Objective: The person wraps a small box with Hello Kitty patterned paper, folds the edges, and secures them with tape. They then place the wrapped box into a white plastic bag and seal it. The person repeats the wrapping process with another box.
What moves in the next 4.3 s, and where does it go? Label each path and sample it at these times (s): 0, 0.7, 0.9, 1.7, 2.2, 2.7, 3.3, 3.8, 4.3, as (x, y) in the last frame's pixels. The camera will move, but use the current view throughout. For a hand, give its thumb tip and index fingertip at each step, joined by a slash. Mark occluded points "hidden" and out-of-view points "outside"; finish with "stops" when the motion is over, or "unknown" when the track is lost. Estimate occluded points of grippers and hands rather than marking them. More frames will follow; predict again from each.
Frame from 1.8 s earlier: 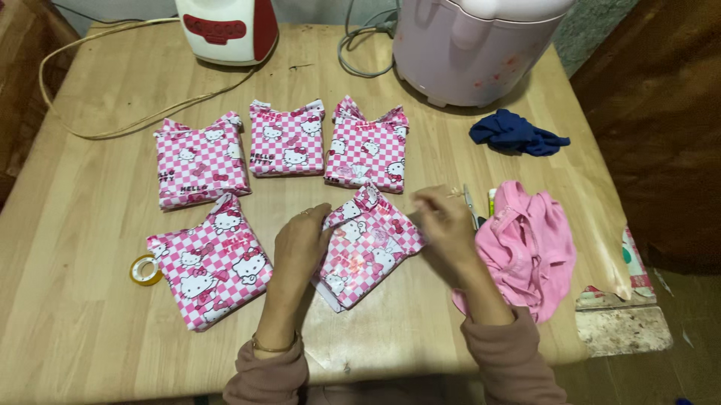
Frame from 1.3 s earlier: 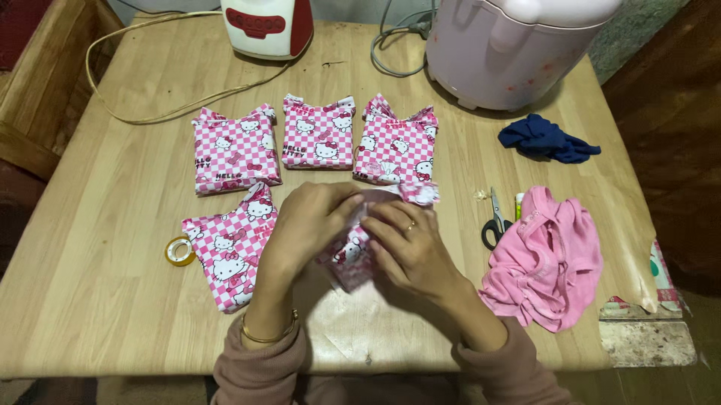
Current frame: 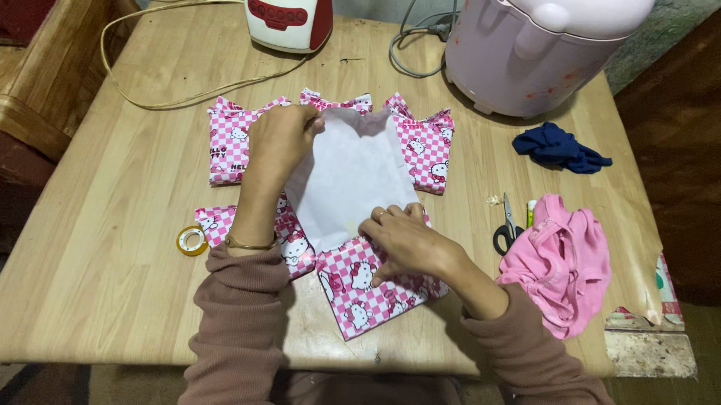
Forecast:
Hello Kitty wrapping paper sheet with white back: (360, 225) (371, 229) (398, 228) (418, 232) (417, 231) (416, 228) (414, 223) stops
left hand: (322, 123)/(319, 119) (311, 129)/(301, 103) (373, 244)/(369, 225) (381, 247)/(387, 231) (398, 229)/(376, 181) (399, 233)/(396, 204) (394, 221)/(395, 211) stops
right hand: (375, 288)/(363, 232) (370, 260)/(382, 238) (397, 249)/(401, 240) (413, 236)/(402, 226) (417, 236)/(411, 228) (411, 230)/(406, 221) (406, 235)/(406, 227) stops

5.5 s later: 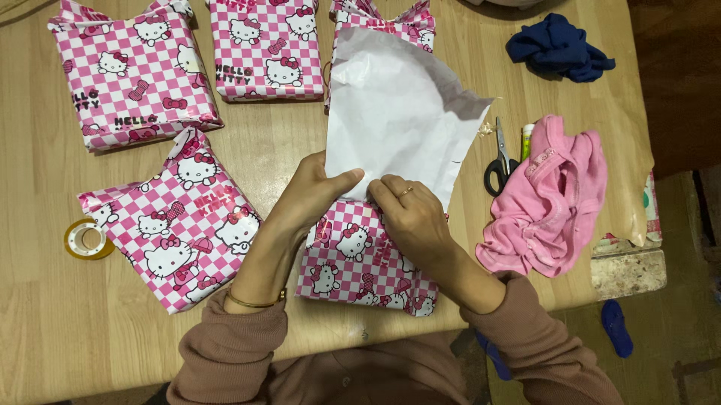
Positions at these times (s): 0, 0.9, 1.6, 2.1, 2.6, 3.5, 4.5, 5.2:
Hello Kitty wrapping paper sheet with white back: (389, 178) (386, 173) (385, 174) (369, 162) (370, 159) (404, 79) (411, 171) (345, 114)
left hand: (359, 172)/(364, 162) (355, 166)/(358, 157) (355, 165)/(360, 157) (334, 151)/(341, 144) (335, 148)/(342, 139) (356, 167)/(360, 146) (350, 192)/(352, 142) (296, 154)/(288, 118)
right hand: (377, 199)/(373, 183) (373, 187)/(371, 181) (374, 188)/(375, 180) (385, 188)/(386, 167) (376, 180)/(364, 169) (367, 200)/(390, 172) (380, 201)/(384, 195) (404, 220)/(409, 214)

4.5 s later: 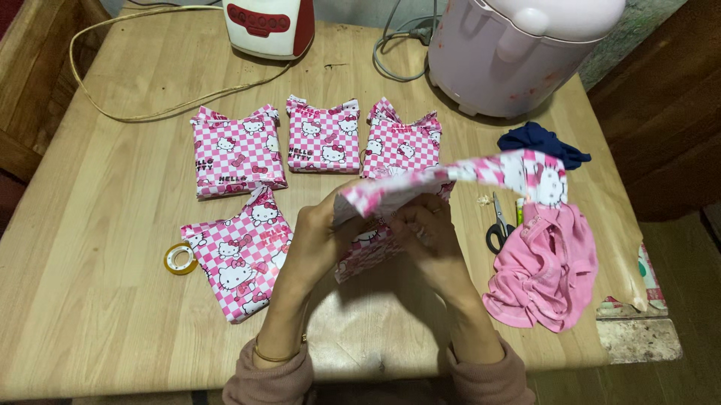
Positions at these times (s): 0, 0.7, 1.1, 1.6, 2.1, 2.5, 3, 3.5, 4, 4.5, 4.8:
Hello Kitty wrapping paper sheet with white back: (411, 202) (367, 173) (336, 187) (356, 191) (323, 185) (324, 182) (324, 191) (325, 190) (323, 189) (325, 190) (325, 197)
left hand: (370, 216)/(372, 182) (334, 201)/(329, 179) (289, 183)/(228, 159) (406, 246)/(399, 238) (417, 265)/(413, 257) (401, 260)/(398, 248) (391, 254)/(389, 244) (392, 245)/(393, 242) (385, 240)/(385, 239) (379, 233)/(381, 234) (347, 221)/(350, 221)
right hand: (392, 227)/(395, 225) (411, 245)/(415, 242) (433, 247)/(438, 234) (430, 243)/(454, 215) (426, 248)/(426, 240) (425, 249)/(426, 236) (418, 253)/(424, 240) (411, 258)/(416, 245) (408, 261)/(417, 250) (417, 268)/(424, 261) (433, 274)/(436, 264)

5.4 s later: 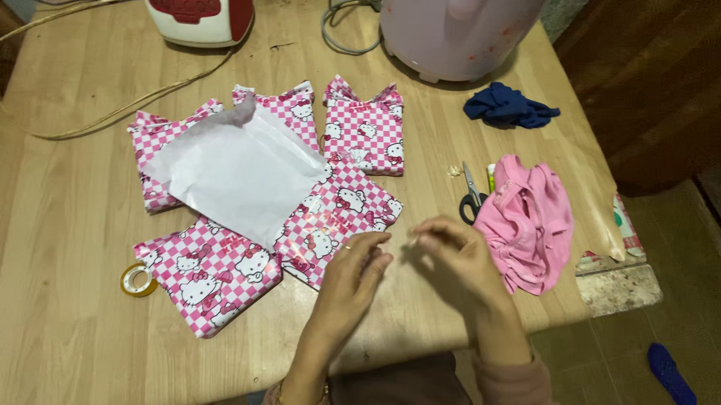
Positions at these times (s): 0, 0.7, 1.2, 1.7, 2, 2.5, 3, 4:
Hello Kitty wrapping paper sheet with white back: (276, 191) (282, 190) (283, 194) (323, 225) (320, 224) (319, 228) (319, 228) (340, 226)
NoMos mosquito coil box: hidden hidden (320, 238) (320, 238) (320, 238) (305, 236) (323, 244) (411, 245)
left hand: (389, 256)/(389, 239) (300, 234)/(295, 220) (332, 255)/(319, 232) (431, 351)/(440, 334) (433, 361)/(438, 343) (331, 280)/(323, 263) (315, 286)/(296, 256) (321, 258)/(309, 226)
right hand: (423, 243)/(419, 235) (451, 178)/(443, 171) (468, 176)/(454, 167) (466, 218)/(453, 205) (437, 245)/(433, 234) (372, 236)/(380, 220) (368, 237)/(379, 218) (459, 243)/(457, 220)

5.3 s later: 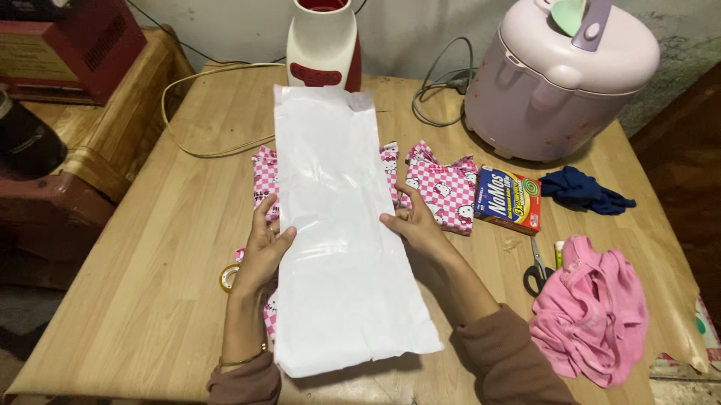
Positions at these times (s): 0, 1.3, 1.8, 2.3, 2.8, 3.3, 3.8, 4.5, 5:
Hello Kitty wrapping paper sheet with white back: (340, 236) (221, 188) (211, 190) (236, 188) (303, 251) (317, 308) (321, 309) (311, 308) (313, 305)
Hello Kitty wrapped package: (270, 309) (286, 301) (335, 219) (293, 143) (279, 170) stops
Hello Kitty wrapped package: (440, 191) (440, 191) (440, 191) (440, 191) (437, 182) (434, 188) (431, 184) (361, 159) (358, 158)
left hand: (295, 231)/(278, 193) (202, 231)/(183, 225) (204, 239)/(187, 233) (219, 235)/(190, 219) (333, 319)/(329, 302) (384, 290)/(376, 256) (420, 309)/(406, 257) (419, 310)/(406, 261) (415, 306)/(404, 262)
right hand: (379, 214)/(390, 182) (301, 302)/(321, 251) (340, 210)/(332, 205) (343, 176)/(335, 167) (455, 210)/(469, 197) (455, 208)/(479, 193) (447, 193)/(476, 180) (389, 162)/(388, 154) (503, 184)/(535, 177)

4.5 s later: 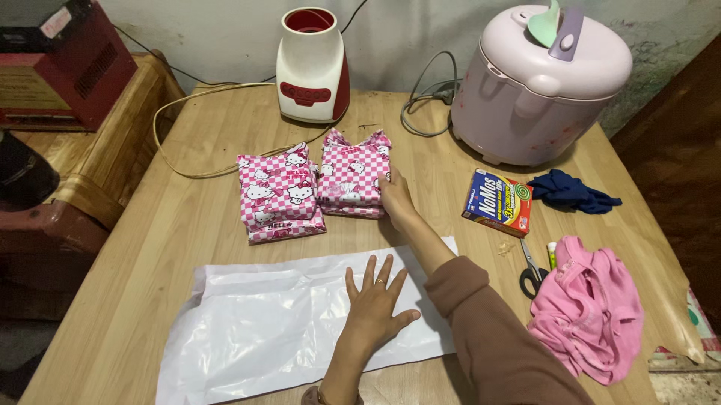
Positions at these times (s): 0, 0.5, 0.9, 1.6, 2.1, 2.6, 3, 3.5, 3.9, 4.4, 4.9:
Hello Kitty wrapping paper sheet with white back: (310, 321) (311, 318) (315, 322) (331, 316) (329, 308) (332, 311) (339, 315) (341, 307) (339, 314) (386, 309) (386, 319)
NoMos mosquito coil box: (498, 201) (492, 198) (475, 199) stops
left hand: (418, 318)/(402, 270) (413, 313)/(400, 270) (414, 313)/(405, 270) (342, 294)/(319, 263) (289, 286)/(259, 262) (310, 296)/(288, 267) (342, 314)/(316, 283) (313, 321)/(287, 292) (217, 331)/(182, 317) (247, 312)/(229, 297) (382, 294)/(376, 266)
right hand: (381, 175)/(380, 166) (492, 191)/(523, 182) (467, 205)/(503, 182) (401, 299)/(405, 266) (415, 279)/(419, 252) (395, 280)/(410, 249) (427, 301)/(431, 264) (414, 316)/(429, 280) (461, 306)/(483, 276) (521, 312)/(538, 289) (421, 290)/(418, 272)

